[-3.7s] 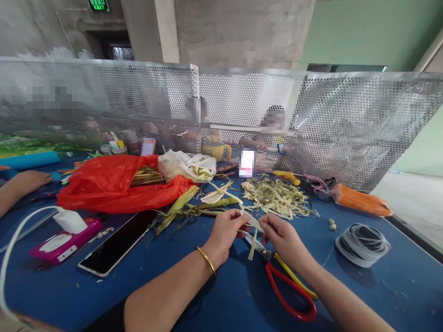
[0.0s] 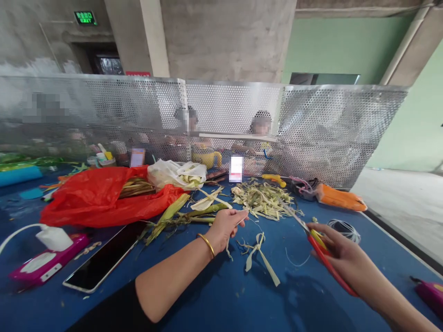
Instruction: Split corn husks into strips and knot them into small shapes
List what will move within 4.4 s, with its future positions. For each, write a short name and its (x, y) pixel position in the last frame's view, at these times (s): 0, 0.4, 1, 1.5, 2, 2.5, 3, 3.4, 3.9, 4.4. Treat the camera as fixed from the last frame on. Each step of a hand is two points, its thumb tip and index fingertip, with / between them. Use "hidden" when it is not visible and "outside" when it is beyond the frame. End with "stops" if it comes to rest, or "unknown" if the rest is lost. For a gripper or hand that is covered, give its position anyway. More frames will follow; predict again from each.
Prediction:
scissors with red and yellow handles: (318, 243) (269, 213) (273, 212) (270, 225) (270, 225) (269, 222) (276, 223) (282, 224) stops
wide pale corn husk strip: (238, 220) (254, 218) (258, 221) (238, 201) (240, 203) (238, 205) (245, 211) (255, 215) (256, 215) (260, 220)
left hand: (250, 209)/(246, 220) (259, 216)/(253, 225) (261, 220)/(257, 228) (243, 198)/(239, 205) (245, 203)/(243, 208) (245, 202)/(242, 207) (250, 206)/(249, 203) (260, 213)/(255, 209) (247, 200)/(248, 200) (260, 220)/(258, 227)
right hand: (309, 249)/(305, 228) (254, 216)/(261, 205) (261, 215)/(265, 206) (260, 229)/(260, 217) (258, 230)/(256, 220) (261, 225)/(261, 216) (276, 222)/(272, 218) (253, 223)/(257, 231) (269, 215)/(271, 223) (269, 215)/(270, 223)

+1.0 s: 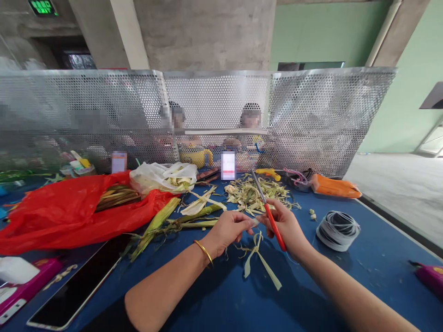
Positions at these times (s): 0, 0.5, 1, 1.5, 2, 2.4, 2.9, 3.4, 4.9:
scissors with red and yellow handles: (269, 214) (268, 228) (267, 228) (267, 223) (274, 223) (280, 233) (280, 233) (280, 233) (267, 228)
wide pale corn husk strip: (254, 222) (232, 201) (234, 204) (232, 206) (240, 212) (250, 216) (251, 215) (257, 220) (238, 205)
left hand: (257, 221)/(254, 229) (236, 198)/(233, 206) (239, 203)/(238, 208) (239, 202)/(236, 207) (244, 207)/(243, 203) (255, 214)/(250, 209) (241, 200)/(242, 200) (256, 221)/(255, 228) (241, 206)/(238, 212)
right hand: (257, 215)/(261, 204) (257, 230)/(257, 216) (255, 231)/(253, 219) (258, 225)/(257, 214) (274, 220)/(269, 215) (249, 225)/(254, 234) (266, 213)/(268, 223) (265, 214)/(267, 222) (259, 229)/(258, 220)

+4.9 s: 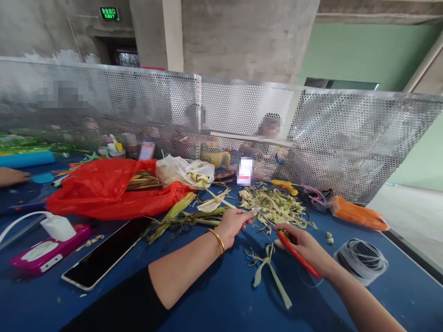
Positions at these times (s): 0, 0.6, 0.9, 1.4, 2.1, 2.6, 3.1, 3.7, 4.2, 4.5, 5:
scissors with red and yellow handles: (287, 241) (292, 235) (299, 247) stops
wide pale corn husk strip: (254, 212) (254, 210) (263, 218) (263, 222) (259, 214) (262, 216) (266, 215) (271, 221) (264, 215) (265, 214) (268, 216)
left hand: (258, 214)/(253, 219) (257, 211)/(253, 217) (264, 221)/(260, 228) (260, 211)/(255, 211) (263, 212)/(259, 215) (271, 217)/(264, 220) (273, 221)/(270, 225) (280, 227)/(272, 229) (272, 221)/(265, 221) (274, 224)/(268, 224) (271, 222)/(269, 223)
right hand: (274, 240)/(272, 232) (295, 240)/(294, 234) (266, 225)/(266, 215) (272, 229)/(265, 218) (270, 231)/(259, 225) (271, 232)/(264, 232) (269, 230)/(271, 234) (268, 232)/(273, 226) (271, 231)/(267, 224) (273, 231)/(267, 232) (270, 227)/(274, 229)

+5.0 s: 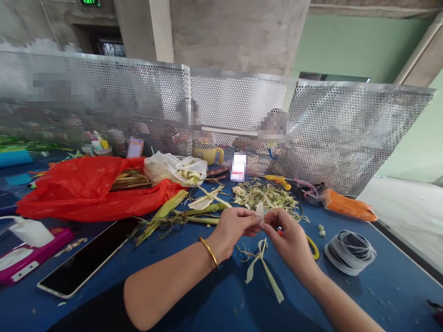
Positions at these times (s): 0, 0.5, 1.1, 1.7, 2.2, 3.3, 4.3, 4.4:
right hand: (262, 223)/(266, 224) (265, 221)/(269, 216) (266, 224)/(259, 224) (266, 221)/(266, 225) (267, 218)/(271, 219) (267, 220)/(264, 223) (268, 219)/(274, 214) (269, 218)/(275, 214)

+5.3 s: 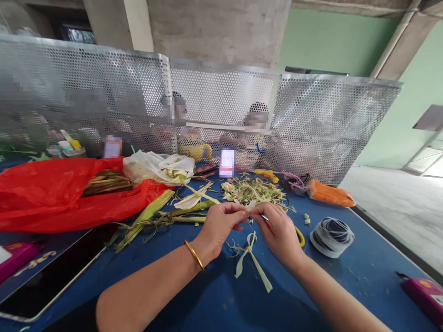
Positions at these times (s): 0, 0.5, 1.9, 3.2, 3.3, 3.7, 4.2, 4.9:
right hand: (255, 213)/(253, 217) (256, 213)/(258, 212) (254, 212)/(256, 217) (254, 212)/(255, 216) (254, 212)/(257, 214) (255, 211)/(256, 213) (253, 215)/(251, 219) (255, 213)/(257, 206)

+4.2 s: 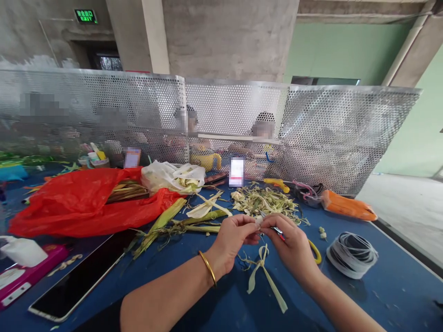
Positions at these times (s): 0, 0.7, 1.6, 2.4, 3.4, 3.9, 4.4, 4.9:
looped corn husk strip: (262, 265) (262, 265) (262, 265) (262, 265) (265, 274) (245, 237) (249, 250) (248, 258)
wide pale corn husk strip: (259, 220) (262, 226) (261, 225) (268, 226) hidden hidden hidden hidden
left hand: (263, 225)/(259, 226) (263, 225)/(262, 229) (260, 224)/(263, 228) (262, 235)/(257, 238) (265, 274)/(261, 267) (243, 239)/(245, 235) (250, 252)/(251, 253) (253, 255)/(253, 257)
right hand: (264, 228)/(263, 233) (266, 226)/(268, 219) (264, 226)/(266, 220) (272, 226)/(272, 233) (269, 232)/(270, 237) (278, 220)/(279, 226) (260, 240)/(260, 247) (255, 245)/(257, 251)

